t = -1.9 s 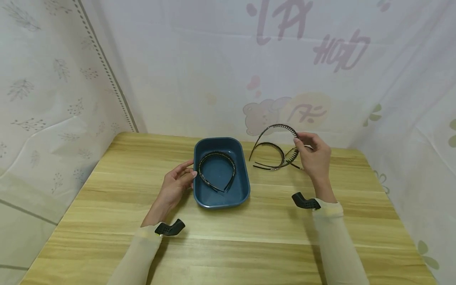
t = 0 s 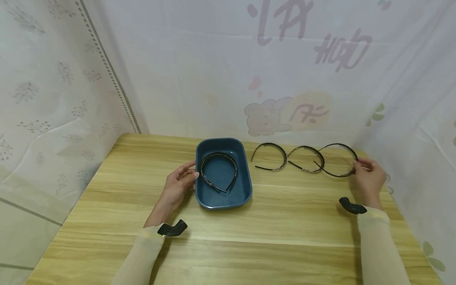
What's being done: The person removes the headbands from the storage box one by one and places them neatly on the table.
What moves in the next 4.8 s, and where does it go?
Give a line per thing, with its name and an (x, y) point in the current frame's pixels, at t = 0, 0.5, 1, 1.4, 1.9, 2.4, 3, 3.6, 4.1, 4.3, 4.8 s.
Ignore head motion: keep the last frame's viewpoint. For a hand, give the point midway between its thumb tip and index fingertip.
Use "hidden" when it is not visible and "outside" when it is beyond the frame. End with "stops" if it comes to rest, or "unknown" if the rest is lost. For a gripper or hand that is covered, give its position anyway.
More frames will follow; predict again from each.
black toothed headband: (336, 160) (344, 162) (351, 165) stops
right hand: (353, 160) (361, 163) (367, 167) (368, 171) (365, 169) (356, 162) (337, 156) (320, 155) (306, 155) (300, 154) (285, 154)

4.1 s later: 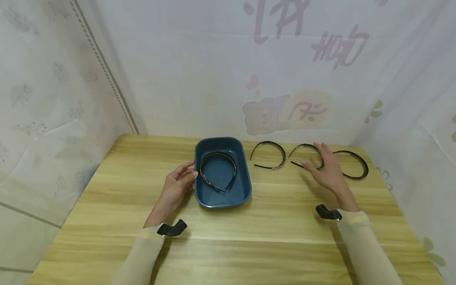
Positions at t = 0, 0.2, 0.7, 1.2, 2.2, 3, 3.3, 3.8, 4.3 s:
right hand: (305, 153) (299, 153) (284, 153) (267, 152) (246, 147) (226, 145) (218, 144) (208, 147) (204, 152)

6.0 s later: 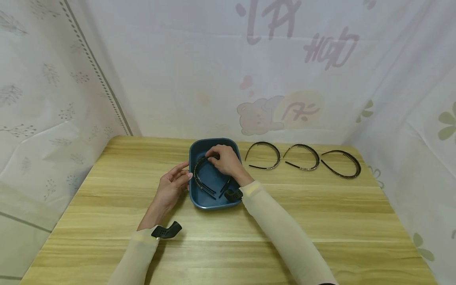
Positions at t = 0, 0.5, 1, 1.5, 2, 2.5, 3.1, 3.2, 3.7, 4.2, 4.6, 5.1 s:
black toothed headband with pale decorations: (212, 173) (212, 172) (211, 168) (211, 161) (209, 152) (213, 149) (226, 147) (229, 148) (244, 148) (258, 154) (265, 163) (269, 174)
right hand: (201, 158) (202, 154) (203, 149) (207, 142) (214, 136) (222, 136) (236, 135) (239, 135) (253, 136) (268, 143) (275, 152) (278, 163)

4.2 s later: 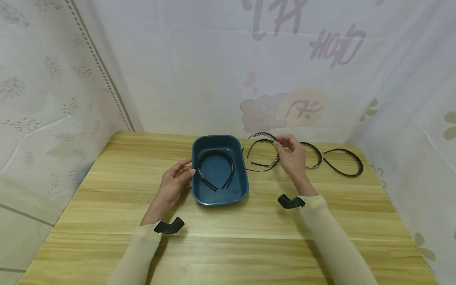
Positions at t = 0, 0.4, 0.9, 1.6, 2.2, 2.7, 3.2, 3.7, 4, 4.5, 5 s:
black toothed headband with pale decorations: (261, 152) (268, 161) (272, 172) (270, 183) stops
right hand: (271, 141) (278, 150) (280, 161) (276, 172) (277, 174) (276, 167) (268, 160) (257, 156) (249, 152) (236, 148) (221, 145)

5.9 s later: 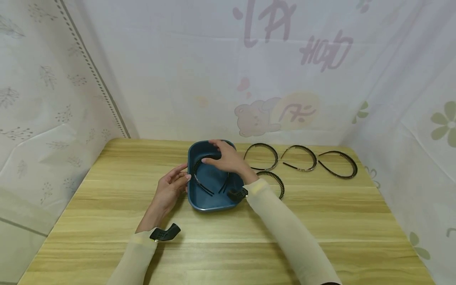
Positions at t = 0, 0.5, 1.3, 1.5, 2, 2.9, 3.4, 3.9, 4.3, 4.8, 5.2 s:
dark toothed headband: (212, 174) (212, 174) (211, 175) (211, 174) (211, 173) (210, 164) (207, 158) (209, 154) (216, 152) (234, 148) (248, 148)
right hand: (200, 150) (199, 152) (202, 156) (202, 157) (202, 154) (205, 145) (208, 140) (214, 138) (226, 138) (243, 137) (257, 138)

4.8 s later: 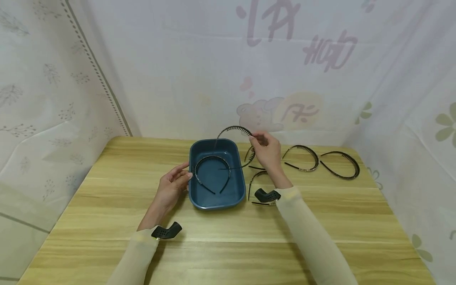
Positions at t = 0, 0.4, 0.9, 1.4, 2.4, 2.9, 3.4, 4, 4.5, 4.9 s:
dark toothed headband: (235, 147) (249, 147) (265, 148) (284, 149) (302, 170) (307, 180) (308, 187) (313, 188) (312, 190) (310, 190)
right hand: (245, 136) (259, 137) (278, 139) (297, 143) (316, 165) (320, 175) (322, 182) (327, 184) (325, 186) (323, 186)

